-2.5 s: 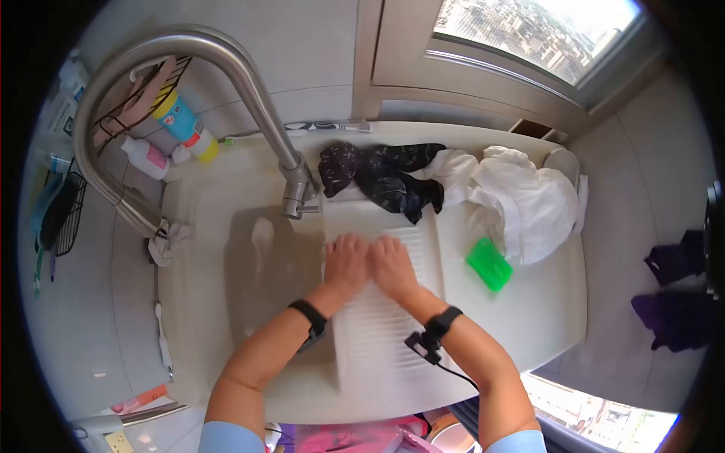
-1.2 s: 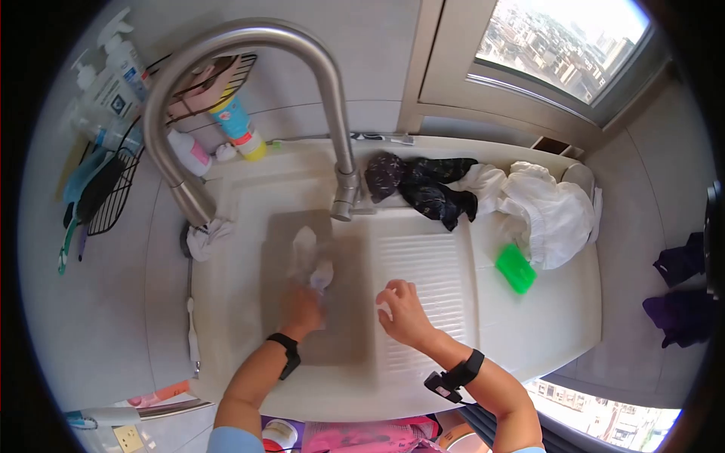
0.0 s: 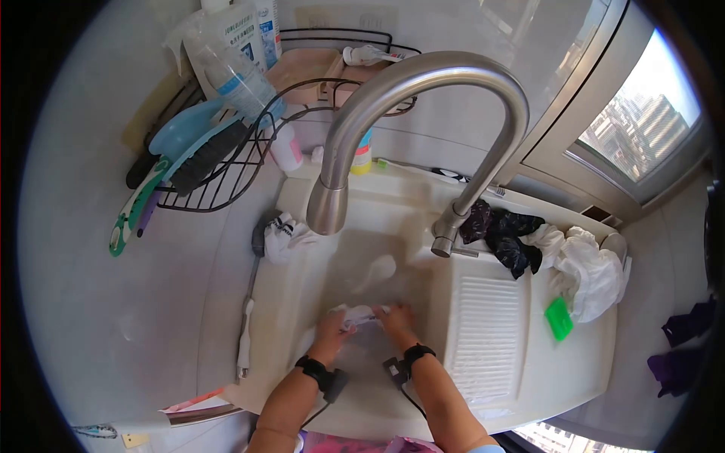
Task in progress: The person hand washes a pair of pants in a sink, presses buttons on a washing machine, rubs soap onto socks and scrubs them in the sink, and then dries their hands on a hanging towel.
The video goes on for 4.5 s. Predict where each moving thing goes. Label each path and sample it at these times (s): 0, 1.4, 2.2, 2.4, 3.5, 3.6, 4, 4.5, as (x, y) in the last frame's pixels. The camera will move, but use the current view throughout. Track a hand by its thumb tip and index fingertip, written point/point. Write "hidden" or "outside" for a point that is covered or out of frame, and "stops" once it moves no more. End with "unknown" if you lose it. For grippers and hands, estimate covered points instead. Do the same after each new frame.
white socks with black lettering: (360, 315) (384, 318) (263, 276) stops
plain white sock: hidden hidden (379, 344) (394, 344) (450, 336) (446, 342) (462, 355) (486, 357)
plain white sock: hidden hidden (385, 285) (385, 285) (385, 285) (385, 285) (381, 277) (446, 322)
left hand: (355, 324)/(354, 318) (389, 326)/(390, 297) (381, 366)/(381, 336) (409, 356)/(403, 345) (489, 345)/(496, 339) (447, 343)/(453, 341) (403, 297)/(402, 284) (443, 305)/(442, 301)
right hand: (378, 309)/(390, 309) (395, 284)/(379, 290) (370, 338)/(363, 335) (409, 353)/(399, 351) (494, 345)/(477, 347) (493, 342)/(482, 346) (502, 339)/(507, 343) (443, 310)/(448, 287)

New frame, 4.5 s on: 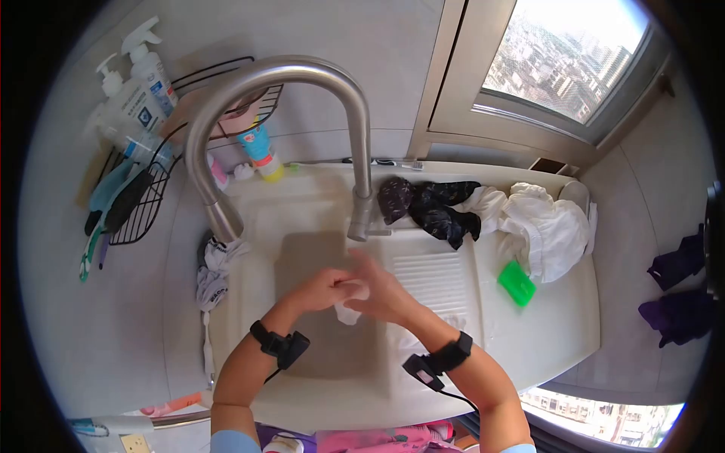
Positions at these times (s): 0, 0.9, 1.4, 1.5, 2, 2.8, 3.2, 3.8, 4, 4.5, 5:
plain white sock: (410, 339) (410, 339) (410, 339) (410, 339) (410, 339) (410, 339) (435, 338) (430, 318) (417, 326) (413, 355) (418, 308)
plain white sock: (350, 304) (429, 315) (412, 333) (412, 333) (412, 333) (412, 333) (423, 320) (433, 299) (422, 316) (418, 344) (422, 300)
green soap bar: (517, 283) (515, 279) (401, 324) (418, 305) (349, 286) (189, 108) stops
left hand: (355, 288)/(358, 284) (384, 315)/(385, 311) (395, 346)/(392, 336) (392, 343)/(390, 341) (394, 346)/(394, 339) (356, 343)/(358, 334) (398, 362)/(414, 354) (398, 288)/(397, 282) (415, 319)/(416, 314) (413, 335)/(413, 327) (411, 289)/(412, 282)
right hand: (351, 293)/(354, 269) (499, 290)/(512, 269) (400, 340)/(400, 322) (415, 319)/(416, 301) (317, 335)/(306, 269) (137, 114)/(157, 97) (461, 339)/(445, 324) (465, 291)/(466, 284) (425, 322)/(429, 315) (423, 343)/(424, 335) (432, 312)/(429, 302)

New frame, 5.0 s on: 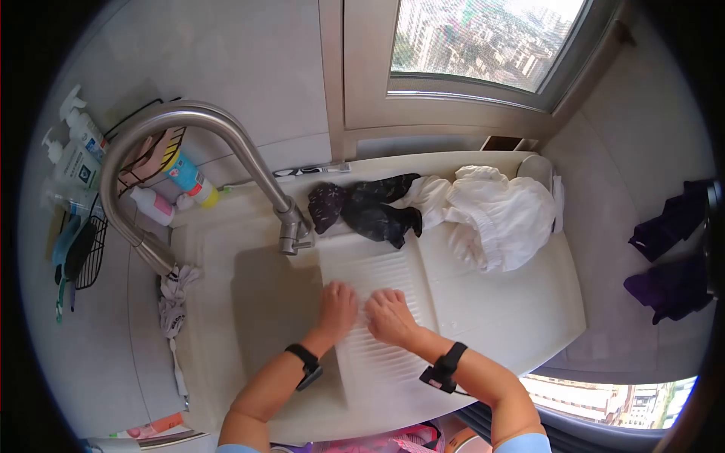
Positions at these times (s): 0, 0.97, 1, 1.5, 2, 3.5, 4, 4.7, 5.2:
plain white sock: (362, 316) (289, 304) (287, 304) (259, 298) (277, 339) (254, 346) (249, 342) (294, 334) (161, 302)
plain white sock: (362, 308) (286, 299) (284, 299) (259, 294) (271, 333) (251, 342) (248, 341) (294, 333) (160, 299)
left hand: (352, 297)/(351, 290) (358, 276)/(357, 267) (357, 273)/(356, 265) (267, 309)/(264, 309) (266, 338)/(274, 327) (234, 341)/(239, 341) (242, 329)/(258, 323) (279, 334)/(293, 334) (228, 358)/(237, 352)
right hand: (373, 319)/(369, 309) (362, 277)/(363, 271) (361, 274)/(364, 267) (358, 301)/(356, 280) (283, 352)/(278, 324) (285, 353)/(282, 343) (238, 346)/(238, 333) (279, 335)/(280, 336) (172, 352)/(157, 323)

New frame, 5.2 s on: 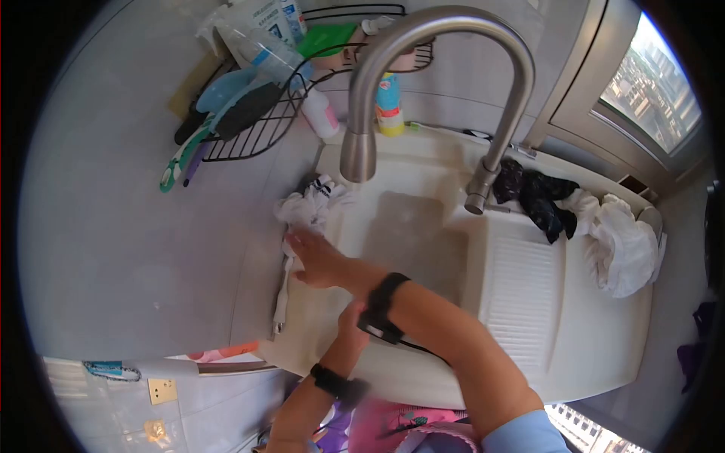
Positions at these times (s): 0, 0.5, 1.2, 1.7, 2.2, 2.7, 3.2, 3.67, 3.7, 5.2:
left hand: (358, 296)/(369, 292) (421, 299)/(418, 288) (454, 242)/(447, 244) (454, 345)/(451, 356) (387, 248)/(385, 245) (390, 180)/(387, 179) (432, 246)/(438, 239) (522, 245)/(521, 238) (542, 245)/(540, 238) unknown
right hand: (295, 272)/(288, 236) (474, 295)/(473, 272) (531, 273)/(553, 255) (517, 247)/(533, 227) (518, 246)/(533, 227) (518, 247)/(532, 227) (528, 292)/(525, 288) unknown

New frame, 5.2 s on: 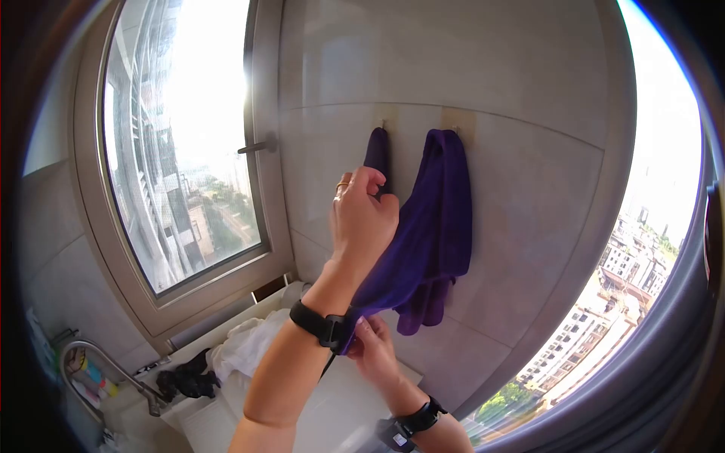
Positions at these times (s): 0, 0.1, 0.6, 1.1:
large purple towel: (428, 232) (430, 234) (431, 242) (418, 250)
left hand: (379, 197)/(377, 182) (379, 197)/(376, 182) (353, 221)/(357, 204) (393, 213)/(394, 198)
right hand: (356, 314)/(348, 320) (362, 311)/(354, 317) (388, 330)/(382, 327) (354, 368)/(347, 342)

